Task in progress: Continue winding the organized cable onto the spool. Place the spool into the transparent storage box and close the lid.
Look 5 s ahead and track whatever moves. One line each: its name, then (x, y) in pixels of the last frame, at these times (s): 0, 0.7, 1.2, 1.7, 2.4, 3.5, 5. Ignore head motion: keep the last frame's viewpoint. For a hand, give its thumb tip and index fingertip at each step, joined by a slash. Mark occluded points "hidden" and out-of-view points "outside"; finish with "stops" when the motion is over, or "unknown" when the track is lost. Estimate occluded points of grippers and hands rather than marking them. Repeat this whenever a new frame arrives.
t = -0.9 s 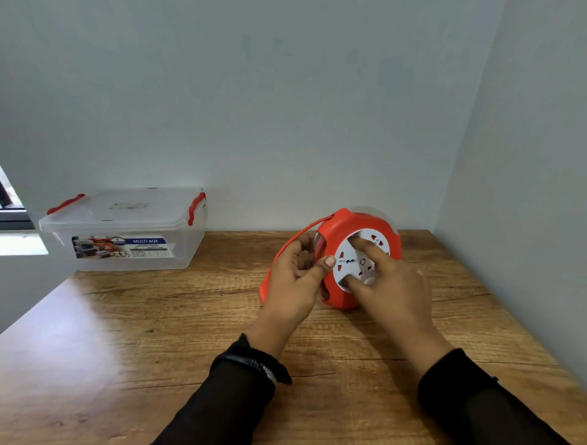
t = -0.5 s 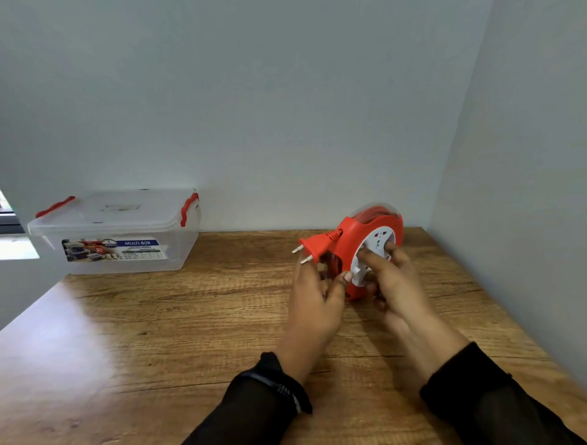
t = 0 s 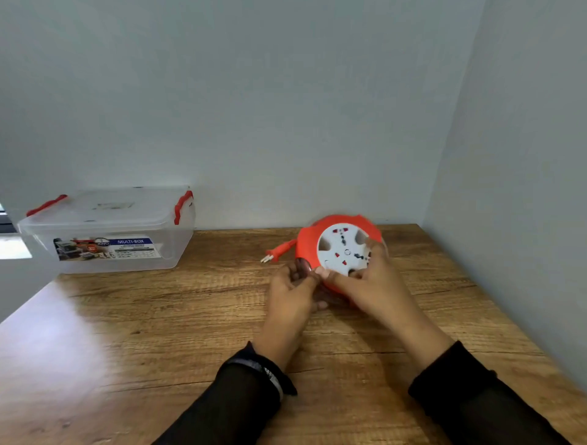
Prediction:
red and white cable spool: (342, 251) (346, 261) (350, 267) (350, 267) (350, 267) (350, 267) (353, 258)
transparent storage box with red latches: (112, 240) (112, 240) (112, 240) (155, 264) (162, 303) (156, 324) (144, 288)
transparent plastic lid: (112, 206) (112, 206) (112, 206) (150, 226) (157, 271) (151, 291) (425, 342)
left hand: (322, 268)/(316, 262) (311, 270)/(302, 271) (179, 240)/(158, 209) (214, 251)/(201, 254) (49, 234)/(51, 236) (43, 300)/(49, 301) (364, 264)/(360, 256)
right hand: (319, 269)/(356, 235) (329, 282)/(332, 270) (229, 266)/(221, 235) (190, 227)/(208, 209) (220, 228)/(216, 213) (187, 227)/(188, 221) (546, 394)/(506, 382)

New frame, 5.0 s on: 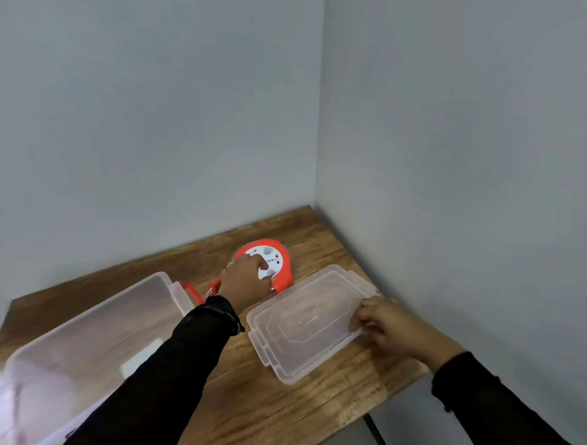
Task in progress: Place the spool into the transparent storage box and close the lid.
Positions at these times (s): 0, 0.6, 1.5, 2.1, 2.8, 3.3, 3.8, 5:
red and white cable spool: (263, 264) (262, 267) (125, 243) (126, 352) (110, 343) stops
transparent storage box with red latches: (105, 362) (105, 362) (105, 362) (105, 362) (105, 362) (105, 362) (105, 362) (82, 349)
transparent plastic lid: (312, 320) (306, 326) (306, 326) (306, 326) (310, 318) (158, 213) (102, 325) (91, 332)
left hand: (269, 277)/(267, 268) (232, 266)/(218, 268) (50, 251)/(60, 250) (83, 361)/(83, 351) (185, 313)/(194, 292) (61, 225)/(50, 215) (2, 315)/(6, 333) (2, 327)/(0, 342)
right hand: (366, 331)/(350, 331) (281, 264)/(286, 254) (144, 228)/(146, 203) (138, 316)/(148, 311) (249, 328)/(259, 324) (135, 151)/(149, 164) (150, 267)/(156, 281) (132, 286)/(133, 285)

